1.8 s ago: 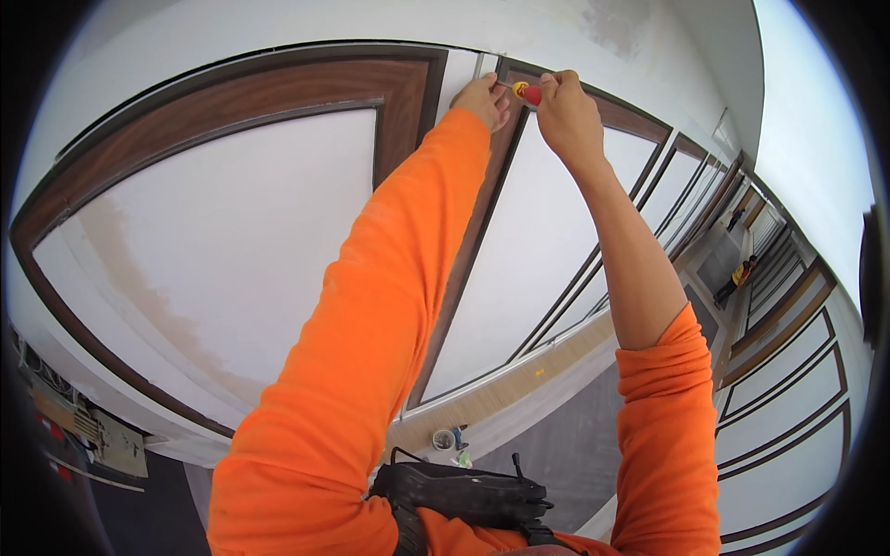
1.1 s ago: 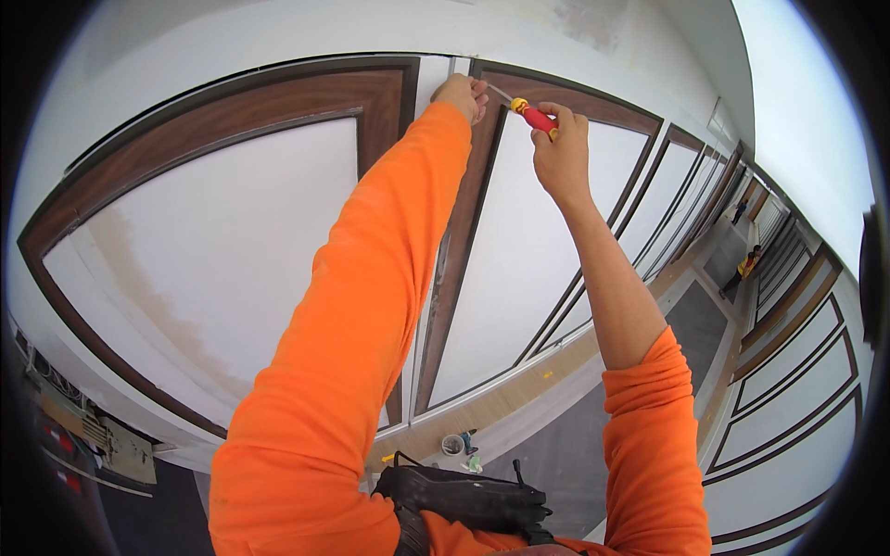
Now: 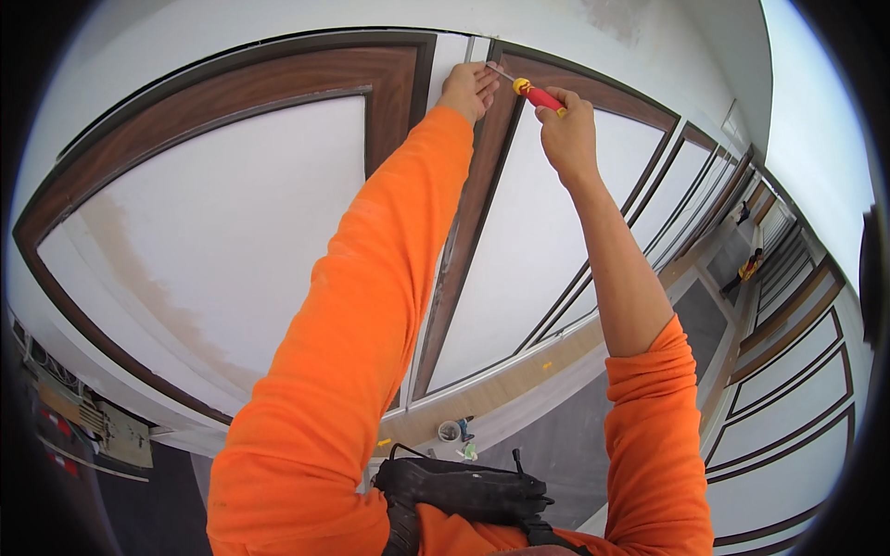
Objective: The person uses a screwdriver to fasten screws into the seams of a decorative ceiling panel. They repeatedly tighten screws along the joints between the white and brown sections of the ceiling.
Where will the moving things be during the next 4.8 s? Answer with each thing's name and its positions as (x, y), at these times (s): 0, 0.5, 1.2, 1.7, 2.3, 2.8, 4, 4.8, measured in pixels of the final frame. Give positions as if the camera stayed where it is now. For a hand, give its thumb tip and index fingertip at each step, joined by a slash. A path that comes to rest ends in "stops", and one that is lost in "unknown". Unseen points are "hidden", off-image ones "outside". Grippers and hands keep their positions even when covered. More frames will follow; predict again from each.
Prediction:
red and yellow screwdriver: (533, 93) (532, 91) (530, 82) (531, 88) (518, 84) (525, 82) (533, 94) (508, 77)
left hand: (480, 63)/(493, 65) (482, 58)/(494, 65) (481, 64)/(499, 63) (486, 64)/(501, 66) (488, 54)/(495, 66) (482, 55)/(493, 63) (510, 70)/(521, 74) (448, 54)/(460, 63)
right hand: (542, 109)/(549, 93) (568, 87)/(558, 98) (543, 87)/(553, 75) (551, 93)/(559, 87) (531, 90)/(549, 77) (540, 81)/(547, 73) (541, 102)/(556, 91) (508, 88)/(520, 87)

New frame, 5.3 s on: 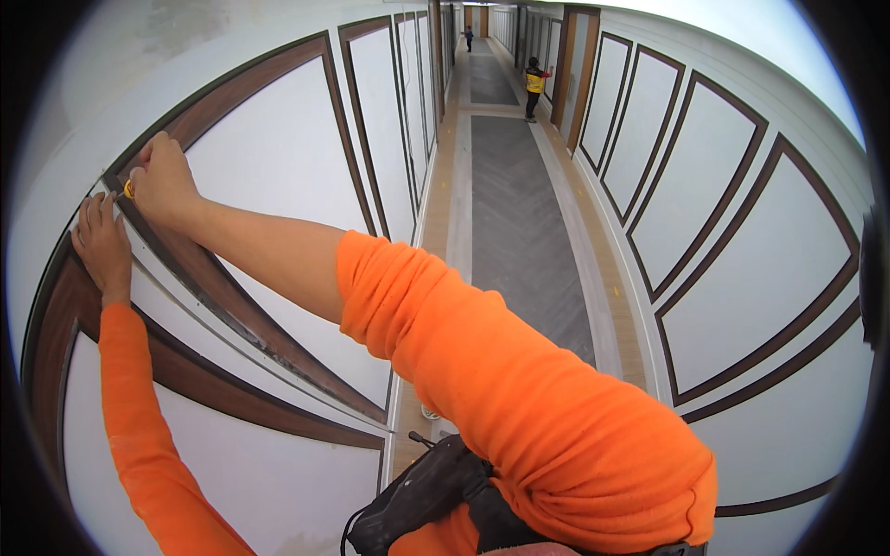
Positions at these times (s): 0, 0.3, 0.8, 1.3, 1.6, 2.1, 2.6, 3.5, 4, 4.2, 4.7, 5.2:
red and yellow screwdriver: (131, 188) (121, 200) (123, 201) (125, 202) (121, 201) (127, 206) (121, 199) (132, 199) (137, 199) (130, 200) (125, 207) (131, 201)
left hand: (110, 216)/(103, 195) (100, 214)/(95, 204) (96, 222)/(93, 204) (95, 217)/(93, 204) (95, 219)/(91, 208) (93, 227)/(89, 214) (92, 225)/(90, 212) (96, 219)/(93, 207) stops
right hand: (141, 173)/(151, 157) (129, 199)/(141, 171) (120, 217)/(127, 184) (130, 211)/(137, 189) (135, 215)/(143, 194) (144, 223)/(147, 201) (134, 224)/(138, 198) (142, 214)/(150, 195) (150, 201)/(156, 184) (137, 201)/(144, 182) (133, 221)/(139, 195) (138, 206)/(140, 185)

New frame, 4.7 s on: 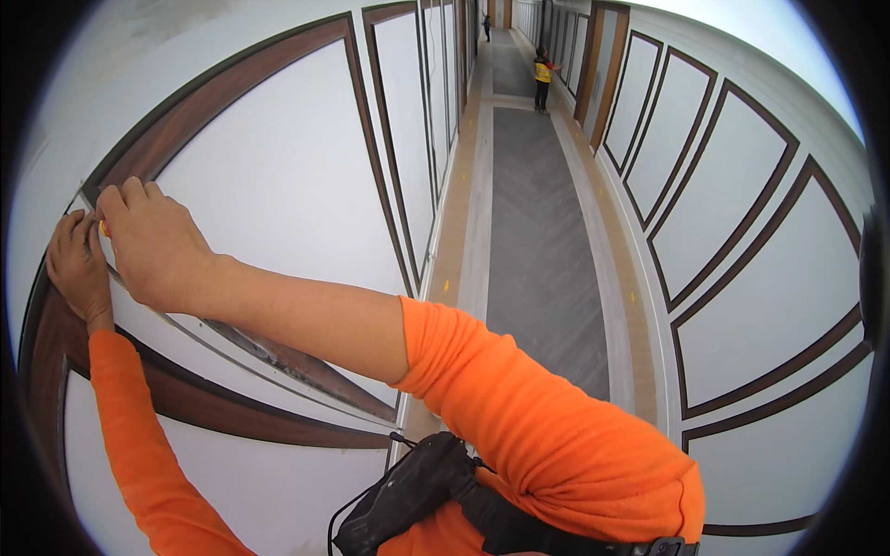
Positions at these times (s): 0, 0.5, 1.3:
red and yellow screwdriver: (106, 227) (111, 220) (134, 203)
left hand: (85, 228)/(82, 215) (89, 225)/(85, 214) (113, 231)/(120, 221)
right hand: (117, 243)/(122, 211) (121, 226)/(122, 198) (140, 196)/(153, 173)

